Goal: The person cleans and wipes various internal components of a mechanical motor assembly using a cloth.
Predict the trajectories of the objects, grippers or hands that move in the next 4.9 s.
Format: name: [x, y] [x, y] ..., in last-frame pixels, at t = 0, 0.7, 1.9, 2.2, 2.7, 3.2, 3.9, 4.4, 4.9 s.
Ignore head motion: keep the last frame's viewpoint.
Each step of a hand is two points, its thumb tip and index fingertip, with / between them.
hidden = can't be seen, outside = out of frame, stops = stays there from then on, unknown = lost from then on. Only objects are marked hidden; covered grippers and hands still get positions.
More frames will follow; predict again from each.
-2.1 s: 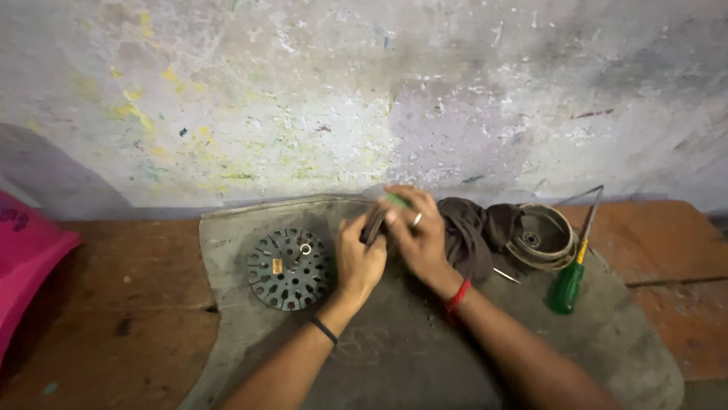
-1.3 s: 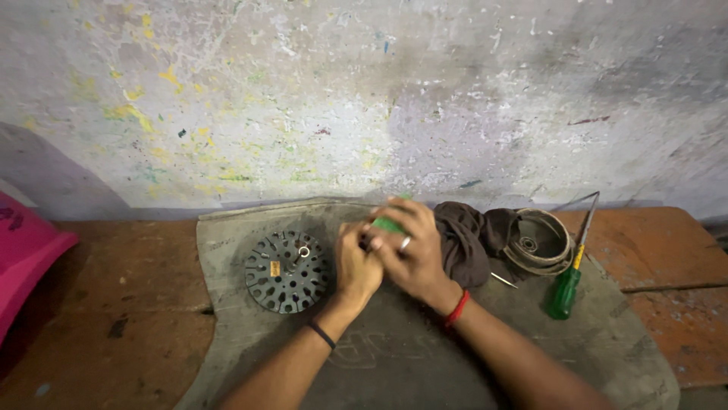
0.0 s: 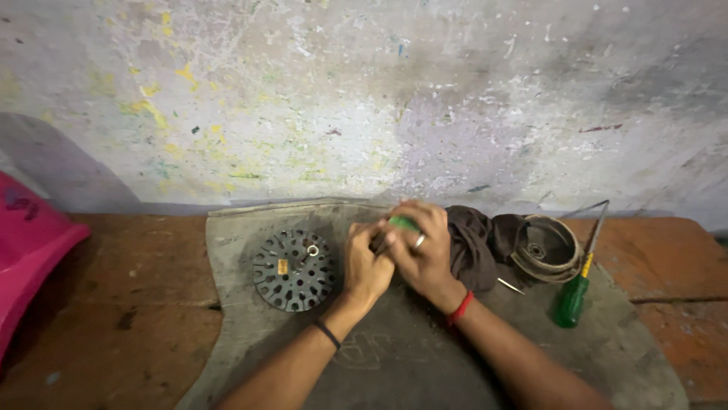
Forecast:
dark metal rotor ring: [381, 238] [380, 235] [381, 238] [382, 237] [388, 230] [377, 238] [385, 226] [380, 230] [397, 224]
green sandpaper piece: [402, 223] [401, 220] [408, 221] [407, 220] [402, 222] [398, 223] [402, 215] [405, 208] hidden
left hand: [396, 236]/[393, 227] [394, 235]/[390, 222] [397, 233]/[395, 226] [401, 233]/[394, 228] [390, 244]/[390, 222] [388, 235]/[385, 221] [388, 241]/[386, 218] [389, 236]/[387, 213] [401, 248]/[394, 195]
right hand: [389, 229]/[386, 219] [389, 231]/[384, 221] [393, 227]/[388, 217] [391, 226]/[389, 218] [404, 212]/[397, 208] [383, 237]/[379, 229] [400, 212]/[394, 205] [391, 226]/[391, 210] [439, 196]/[427, 204]

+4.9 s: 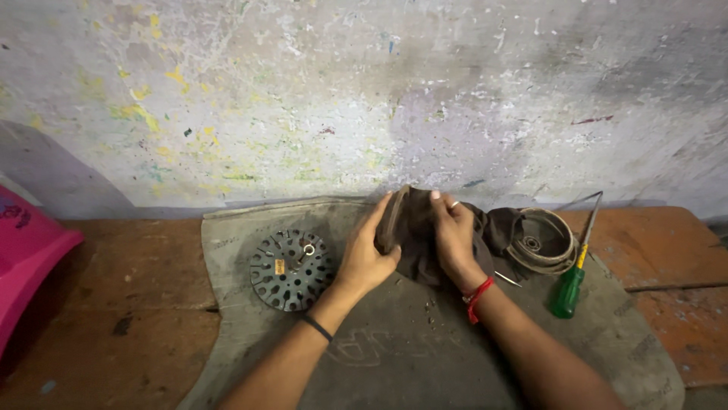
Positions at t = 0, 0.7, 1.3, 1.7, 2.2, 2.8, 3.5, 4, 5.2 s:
dark metal rotor ring: [394, 221] [385, 217] [378, 214] [379, 217] [372, 228] stops
green sandpaper piece: hidden hidden [433, 182] [394, 199] [387, 211] [382, 212] [387, 219] [390, 203] [387, 208]
left hand: [398, 245]/[390, 192] [382, 227]/[377, 201] [377, 223]/[373, 197] [388, 226]/[380, 200] [377, 234]/[381, 206] [379, 225]/[377, 205] stops
right hand: [435, 192]/[423, 200] [419, 215]/[415, 210] [444, 195]/[447, 190] [414, 231]/[402, 196] [393, 248]/[376, 221] [384, 242]/[375, 214] [389, 227]/[393, 203] [384, 222]/[373, 200] [382, 226]/[375, 202]

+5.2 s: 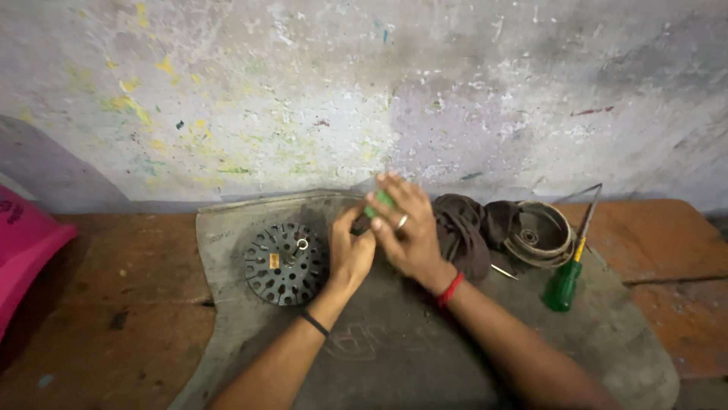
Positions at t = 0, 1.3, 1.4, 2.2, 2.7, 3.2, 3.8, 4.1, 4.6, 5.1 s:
green sandpaper piece: [380, 203] [388, 194] [387, 194] [389, 196] [393, 202] [390, 198] [385, 193] [387, 197] [390, 206] [402, 197]
right hand: [376, 221]/[368, 197] [386, 211]/[379, 193] [387, 210]/[382, 189] [383, 215]/[375, 192] [385, 212]/[377, 187] [392, 204]/[385, 182] [389, 206]/[383, 185] [394, 202]/[385, 186] [382, 222]/[370, 202] [390, 210]/[381, 189]

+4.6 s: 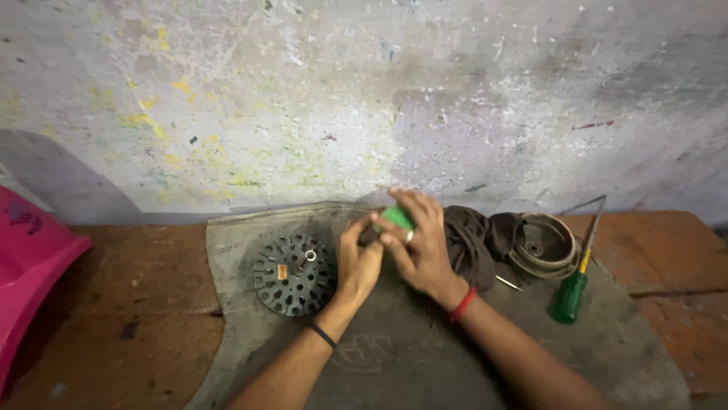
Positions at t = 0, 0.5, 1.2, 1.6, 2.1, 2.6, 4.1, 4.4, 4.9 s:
dark metal rotor ring: [372, 232] [377, 229] [393, 222] [387, 227] [383, 227] [378, 227] [382, 228] [377, 230] [374, 232]
green sandpaper piece: [395, 218] [407, 209] hidden hidden [407, 204] [409, 208] hidden [413, 213] hidden
left hand: [381, 239]/[382, 210] [381, 245]/[381, 212] [398, 245]/[390, 203] [398, 241]/[367, 195] [391, 239]/[384, 209] [385, 237]/[378, 208] [382, 240]/[383, 211] [379, 243]/[380, 215] [376, 238]/[379, 212]
right hand: [387, 234]/[376, 214] [395, 222]/[386, 201] [420, 199]/[410, 187] [413, 209]/[404, 195] [397, 219]/[387, 199] [399, 218]/[390, 202] [408, 212]/[396, 205] [393, 227]/[386, 213] [392, 227]/[385, 210]

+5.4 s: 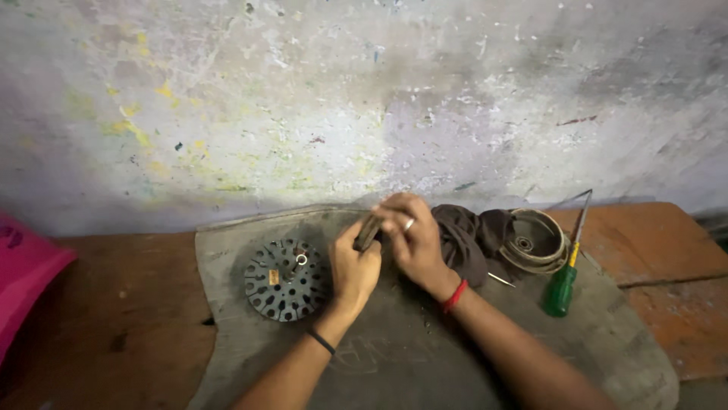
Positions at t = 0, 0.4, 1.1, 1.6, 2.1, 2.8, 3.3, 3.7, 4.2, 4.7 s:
green sandpaper piece: hidden hidden hidden hidden [389, 232] [396, 215] [407, 222] [388, 229] [402, 220] [399, 219]
right hand: [384, 227]/[376, 213] [393, 219]/[385, 206] [385, 227]/[378, 211] [391, 219]/[385, 208] [377, 240]/[371, 227] [388, 232]/[381, 217] [388, 228]/[382, 213] [378, 242]/[371, 227] [389, 228]/[380, 213] [392, 219]/[389, 207]

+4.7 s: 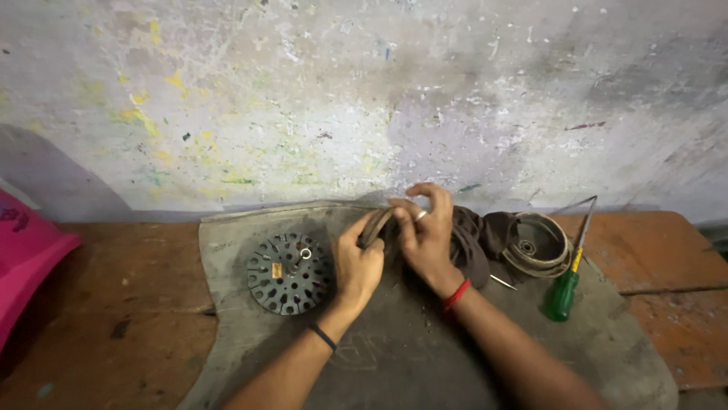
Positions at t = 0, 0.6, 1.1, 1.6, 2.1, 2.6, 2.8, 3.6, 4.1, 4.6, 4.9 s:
dark metal rotor ring: [375, 227] [371, 229] [373, 229] [393, 226] [385, 229] [371, 238] [379, 227] [365, 235] [375, 227] [365, 233] [367, 238]
green sandpaper piece: [402, 216] [399, 214] [410, 211] [403, 216] [396, 221] [389, 226] [388, 226] [386, 225] [387, 226] [388, 228] [388, 232]
left hand: [375, 239]/[378, 210] [373, 241]/[379, 221] [375, 239]/[380, 212] [391, 250]/[389, 200] [384, 235]/[375, 207] [383, 236]/[377, 214] [377, 239]/[378, 213] [378, 237]/[375, 211] [376, 235]/[379, 209] [375, 233]/[375, 209] [378, 235]/[380, 212]
right hand: [395, 216]/[392, 204] [388, 228]/[380, 214] [395, 221]/[388, 208] [427, 199]/[418, 194] [428, 201]/[419, 196] [380, 238]/[375, 221] [399, 213]/[392, 200] [378, 236]/[369, 223] [397, 215]/[390, 204] [380, 234]/[373, 220] [376, 234]/[372, 223]

